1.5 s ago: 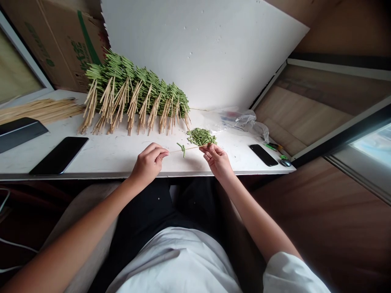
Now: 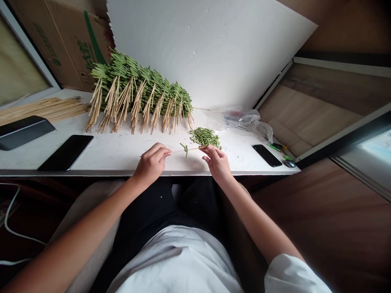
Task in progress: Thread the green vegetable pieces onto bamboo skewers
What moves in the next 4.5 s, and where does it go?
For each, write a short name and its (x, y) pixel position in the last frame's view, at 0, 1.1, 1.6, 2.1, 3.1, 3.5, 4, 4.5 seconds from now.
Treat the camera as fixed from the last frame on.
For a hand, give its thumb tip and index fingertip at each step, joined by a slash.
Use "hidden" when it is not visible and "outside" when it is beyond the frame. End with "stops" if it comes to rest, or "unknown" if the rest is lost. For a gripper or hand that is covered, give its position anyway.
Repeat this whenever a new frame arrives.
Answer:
bamboo skewer with green pieces: (177, 151) (168, 144) (168, 144) (175, 148) (180, 152) (180, 153) (179, 151) (174, 150)
green vegetable piece: hidden hidden (200, 124) (209, 141) (206, 147) (202, 149) (191, 148) hidden
left hand: (166, 152)/(173, 155) (159, 145)/(163, 147) (159, 145)/(162, 146) (166, 149)/(169, 150) (172, 153)/(173, 155) (172, 154)/(175, 156) (172, 153)/(174, 155) (166, 151)/(169, 153)
right hand: (207, 146)/(206, 147) (202, 128)/(202, 128) (199, 125)/(200, 125) (214, 137)/(212, 136) (213, 147)/(211, 146) (205, 151)/(206, 149) (209, 146)/(202, 146) (234, 120)/(228, 117)

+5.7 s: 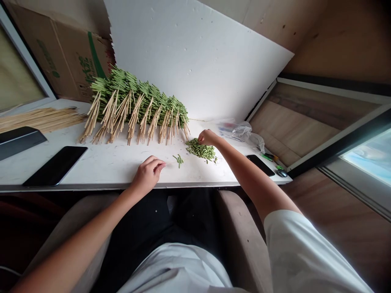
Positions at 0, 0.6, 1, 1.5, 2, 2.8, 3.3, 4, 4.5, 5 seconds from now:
bamboo skewer with green pieces: (171, 163) (174, 163) (176, 165) (175, 166) (179, 168) (171, 161) (171, 162) stops
green vegetable piece: (200, 142) (205, 155) (203, 161) (200, 163) (191, 165) (183, 158) (184, 158) hidden hidden hidden
green vegetable piece: hidden hidden hidden hidden hidden hidden (209, 147) (208, 156) (203, 159) (203, 160)
left hand: (163, 164)/(166, 165) (167, 165)/(168, 166) (168, 166)/(170, 168) (167, 167)/(170, 169) (169, 168)/(172, 171) (163, 164)/(165, 165) (163, 164)/(165, 166) stops
right hand: (199, 144)/(198, 142) (209, 154)/(206, 153) (209, 159)/(204, 159) (206, 161)/(203, 160) (197, 164)/(195, 166) (209, 145)/(208, 144) (208, 146)/(207, 146) (211, 153)/(207, 153) (207, 157)/(203, 157) (207, 157)/(204, 160)

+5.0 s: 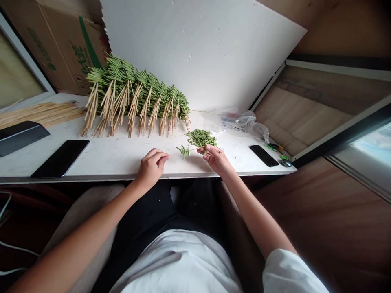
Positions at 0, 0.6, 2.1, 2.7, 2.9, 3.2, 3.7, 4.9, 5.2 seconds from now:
green vegetable piece: (204, 151) (201, 152) (183, 148) (185, 150) (187, 150) (191, 152) (190, 154) hidden hidden
green vegetable piece: hidden hidden hidden (212, 139) (213, 143) (206, 149) (204, 152) (199, 154) (196, 156)
right hand: (208, 146)/(205, 150) (203, 148)/(202, 149) (210, 142)/(206, 142) (211, 138)/(210, 138) (214, 142)/(211, 143) (210, 148)/(208, 149) (208, 149)/(205, 150) (202, 153)/(202, 153) (200, 155)/(200, 155)

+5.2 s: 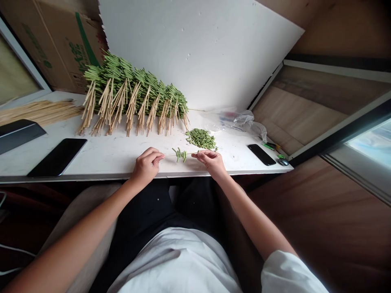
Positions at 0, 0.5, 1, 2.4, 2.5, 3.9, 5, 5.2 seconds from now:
green vegetable piece: hidden hidden hidden hidden hidden (207, 135) (208, 146) (204, 150)
right hand: (198, 153)/(199, 153) (190, 158)/(191, 157) (192, 158)/(192, 152) (210, 138)/(208, 137) (210, 138)/(208, 137) (209, 135)/(205, 135) (212, 145)/(210, 143) (209, 148)/(208, 148)

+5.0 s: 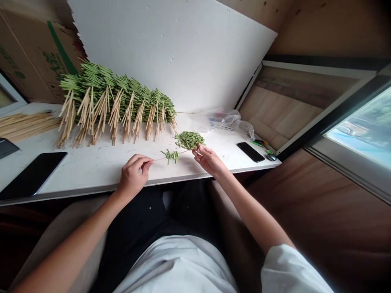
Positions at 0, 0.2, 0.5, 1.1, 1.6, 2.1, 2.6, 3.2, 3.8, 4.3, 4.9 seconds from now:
green vegetable piece: (195, 149) (192, 153) (191, 155) (190, 156) (190, 156) (189, 156) (187, 157) (180, 155) hidden hidden hidden
long green vegetable piece: hidden hidden hidden hidden hidden hidden hidden hidden (201, 142) (204, 140) (196, 150)
right hand: (199, 147)/(197, 146) (196, 151)/(196, 151) (193, 154)/(192, 152) (193, 155)/(192, 152) (193, 154)/(191, 153) (193, 155)/(190, 155) (192, 154)/(189, 155) (189, 152)/(186, 152) (201, 143)/(199, 141) (204, 141)/(203, 141) (199, 147)/(197, 147)

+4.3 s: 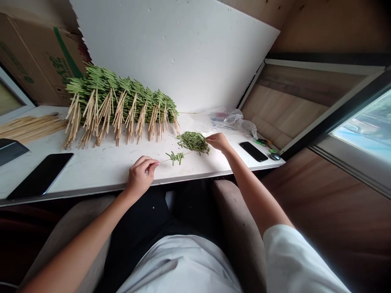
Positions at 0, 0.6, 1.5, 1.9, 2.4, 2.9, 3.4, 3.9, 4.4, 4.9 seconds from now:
long green vegetable piece: (206, 140) (198, 150) (194, 153) (193, 154) (192, 154) (190, 152) (183, 155) (183, 153) (184, 153) (180, 150)
right hand: (206, 141)/(205, 141) (201, 147)/(199, 147) (195, 149)/(194, 151) (195, 150)/(195, 151) (193, 152)/(192, 154) (193, 155)/(191, 156) (186, 159)/(186, 161) (211, 140)/(206, 142) (209, 136)/(208, 138) (207, 134)/(206, 135)

